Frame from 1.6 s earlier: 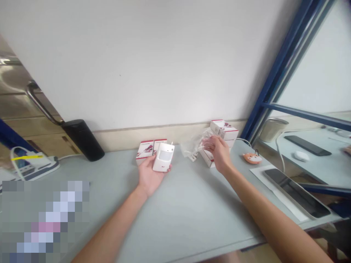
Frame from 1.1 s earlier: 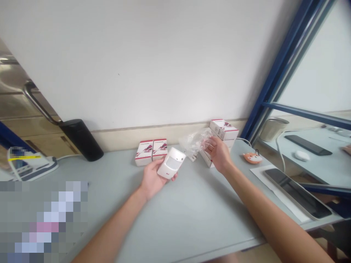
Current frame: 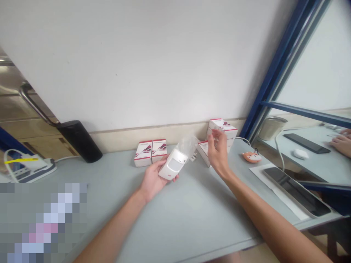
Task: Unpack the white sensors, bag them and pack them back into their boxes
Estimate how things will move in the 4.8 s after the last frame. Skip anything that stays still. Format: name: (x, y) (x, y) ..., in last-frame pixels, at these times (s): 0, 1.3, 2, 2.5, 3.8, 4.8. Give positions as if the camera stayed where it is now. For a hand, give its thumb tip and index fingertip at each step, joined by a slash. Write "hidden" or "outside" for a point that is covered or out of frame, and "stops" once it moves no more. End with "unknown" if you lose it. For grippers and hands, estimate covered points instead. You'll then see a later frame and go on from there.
white motion sensor: (173, 165) (172, 166) (171, 164) (168, 160) (177, 160) (178, 160)
clear plastic bag: (188, 146) (186, 149) (183, 147) (174, 140) (176, 153) (178, 157)
left hand: (168, 161)/(175, 157) (170, 162)/(175, 157) (168, 160)/(172, 157) (168, 157)/(165, 156) (177, 166)/(177, 160) (181, 170)/(178, 159)
right hand: (210, 136)/(210, 131) (187, 155)/(184, 155) (184, 160)/(180, 160) (185, 157)/(183, 155) (180, 170)/(178, 158) unknown

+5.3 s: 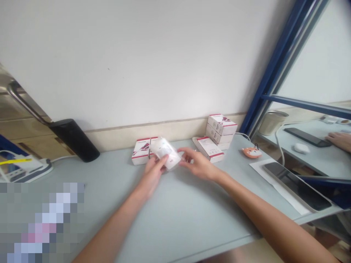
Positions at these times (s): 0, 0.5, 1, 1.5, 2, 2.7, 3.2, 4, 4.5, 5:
white motion sensor: (166, 153) (164, 154) (166, 151) (170, 152) (170, 158) (174, 152) (169, 154) (165, 172) (215, 121) (235, 113)
clear plastic bag: (165, 151) (161, 152) (165, 150) (169, 151) (169, 157) (172, 152) (169, 154) (165, 171) (216, 120) (237, 112)
left hand: (168, 155)/(169, 151) (162, 153)/(162, 148) (170, 158)/(153, 141) (167, 158)/(160, 148) (167, 156)/(164, 154) (158, 153)/(165, 148) (150, 147)/(164, 162) (162, 149)/(164, 152) unknown
right hand: (179, 164)/(176, 155) (178, 156)/(179, 148) (183, 154)/(184, 148) (185, 153)/(184, 150) (185, 150)/(188, 154) (186, 148)/(188, 154) (187, 152)/(188, 156) (169, 193)/(158, 165) (203, 138)/(216, 121) (223, 124)/(241, 111)

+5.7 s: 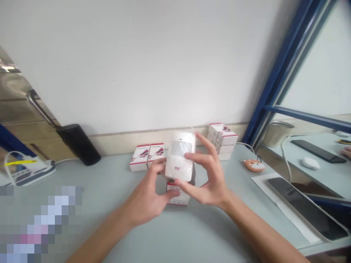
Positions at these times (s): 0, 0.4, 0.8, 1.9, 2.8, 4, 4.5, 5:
white motion sensor: (180, 156) (174, 162) (168, 167) (163, 175) (160, 170) hidden hidden hidden
clear plastic bag: (181, 153) (173, 159) (168, 164) (163, 174) (160, 169) hidden hidden hidden
white and red sensor box: (179, 191) (172, 194) (170, 194) (166, 180) (159, 174) (160, 173) (161, 174) (161, 177)
white mounting bracket: hidden hidden hidden hidden (178, 156) (157, 168) (160, 170) (162, 175)
small white mount piece: hidden hidden hidden hidden hidden (192, 165) (173, 169) (172, 170)
left hand: (173, 189)/(168, 170) (166, 194)/(155, 181) (166, 191)/(154, 181) (161, 185)/(153, 178) (159, 181)/(152, 173) (158, 178)/(146, 173) (161, 181)/(156, 177) (163, 183)/(160, 182)
right hand: (180, 178)/(188, 158) (176, 183)/(180, 166) (177, 186)/(174, 175) (192, 161)/(186, 165) (187, 165)/(184, 159) (194, 162)/(191, 158) (175, 174)/(175, 170) (175, 172)/(174, 169)

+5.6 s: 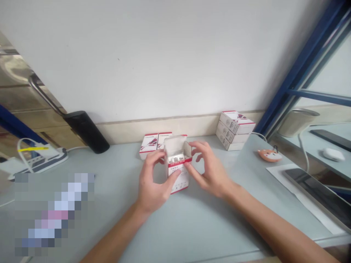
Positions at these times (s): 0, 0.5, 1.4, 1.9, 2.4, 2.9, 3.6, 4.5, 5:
white and red sensor box: (178, 172) (177, 173) (179, 172) (169, 161) (174, 154) (176, 143) (146, 139) stops
white and red sensor box: (244, 123) (244, 123) (244, 123) (244, 123) (244, 123) (244, 123) (244, 123) (241, 126) (202, 127)
left hand: (177, 171)/(164, 156) (175, 171)/(170, 159) (171, 170)/(169, 161) (161, 154)/(153, 147) (151, 157)/(149, 145) (149, 158)/(147, 146) (151, 157)/(140, 143) (144, 151)/(144, 152) (143, 151)/(143, 151)
right hand: (187, 165)/(188, 146) (190, 163)/(193, 157) (187, 167)/(186, 169) (179, 181)/(181, 147) (183, 170)/(181, 156) (185, 161)/(178, 151) (146, 153)/(136, 145) (231, 126)/(240, 117) (204, 140)/(206, 127)

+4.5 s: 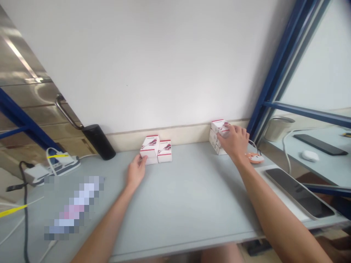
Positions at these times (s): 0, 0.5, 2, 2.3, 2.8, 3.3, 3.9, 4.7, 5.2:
white and red sensor box: (227, 133) (193, 135) (183, 158) (186, 169) (174, 161) (174, 159) (173, 155) stops
white mounting bracket: hidden hidden hidden hidden (176, 161) (182, 150) (187, 157) stops
left hand: (146, 156)/(146, 157) (146, 156)/(145, 156) (185, 172)/(175, 149) (183, 173)/(187, 167) (179, 168)/(166, 160) (176, 166)/(172, 160) (171, 162)/(175, 156) stops
right hand: (219, 133)/(226, 125) (195, 145)/(197, 135) (188, 145)/(192, 154) (182, 154)/(182, 152) (186, 158)/(186, 158) (186, 149)/(187, 149) (192, 149)/(190, 148) (179, 162)/(175, 153) (185, 154)/(186, 154)

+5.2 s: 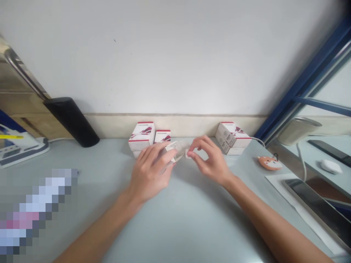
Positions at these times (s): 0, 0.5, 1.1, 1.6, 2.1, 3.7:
white and red sensor box: (173, 153) (173, 153) (173, 153) (172, 153) (174, 153) (170, 141)
small white mount piece: (187, 153) (199, 151) (201, 150) (199, 153) stops
white sensor in clear bag: hidden (174, 148) (173, 148) (174, 148) (176, 149) (233, 124)
left hand: (170, 160)/(177, 152) (170, 160)/(175, 153) (170, 160)/(174, 153) (170, 159)/(175, 152) (171, 161)/(175, 155) (166, 152)/(165, 133)
right hand: (191, 151)/(191, 152) (202, 150)/(198, 149) (204, 149)/(197, 147) (204, 153)/(197, 153) (208, 141)/(200, 138) (255, 118)/(251, 123)

